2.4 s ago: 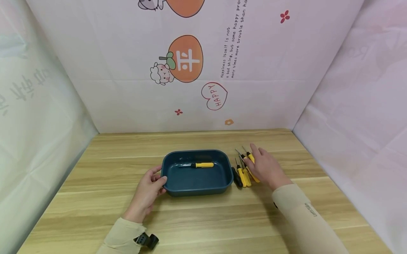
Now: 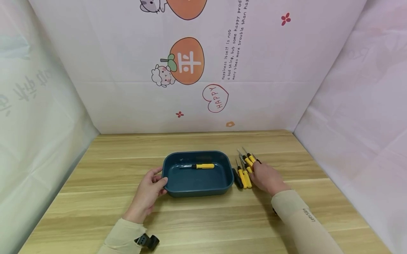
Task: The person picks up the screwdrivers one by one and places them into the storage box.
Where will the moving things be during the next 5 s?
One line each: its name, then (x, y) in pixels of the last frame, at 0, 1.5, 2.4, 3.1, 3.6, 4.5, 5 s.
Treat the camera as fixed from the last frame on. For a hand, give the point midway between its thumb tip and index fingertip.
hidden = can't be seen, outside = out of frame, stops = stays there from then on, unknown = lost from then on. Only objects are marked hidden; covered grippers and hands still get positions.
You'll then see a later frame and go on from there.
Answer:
yellow-handled screwdriver with black collar: (249, 169) (247, 169) (246, 167) (246, 166) (245, 161) (239, 156) (233, 155)
right hand: (257, 174) (258, 175) (257, 175) (257, 173) (256, 168) (247, 160) (241, 159)

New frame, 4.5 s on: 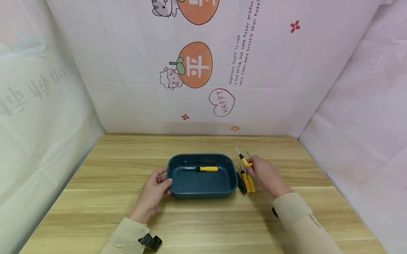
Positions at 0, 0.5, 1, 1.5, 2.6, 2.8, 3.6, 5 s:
yellow-handled screwdriver with black collar: (245, 161) (239, 160) (232, 159) (226, 159) (215, 161) (213, 162) (204, 166) (201, 171)
right hand: (251, 165) (246, 164) (240, 163) (233, 163) (224, 165) (222, 166) (214, 170) (210, 173)

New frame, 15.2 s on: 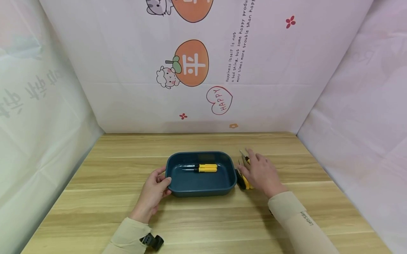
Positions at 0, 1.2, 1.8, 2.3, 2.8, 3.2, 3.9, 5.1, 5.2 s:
yellow-handled screwdriver with black collar: (253, 164) (253, 164) (249, 161) (249, 162) (250, 163) (250, 163) (249, 162) (248, 156) (248, 155)
right hand: (248, 157) (253, 160) (254, 165) (255, 168) (258, 170) (259, 170) (259, 172) (257, 161) (257, 159)

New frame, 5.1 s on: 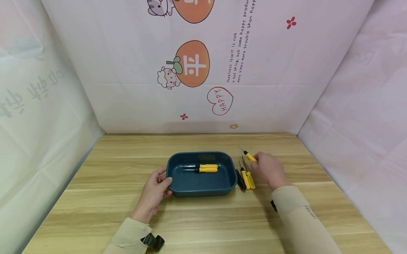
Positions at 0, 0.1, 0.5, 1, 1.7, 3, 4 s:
yellow-handled screwdriver with black collar: (249, 156) (249, 155) (248, 150) (240, 149) (228, 152) (212, 160) (203, 166)
right hand: (258, 161) (258, 160) (256, 155) (249, 154) (238, 157) (222, 162) (214, 167)

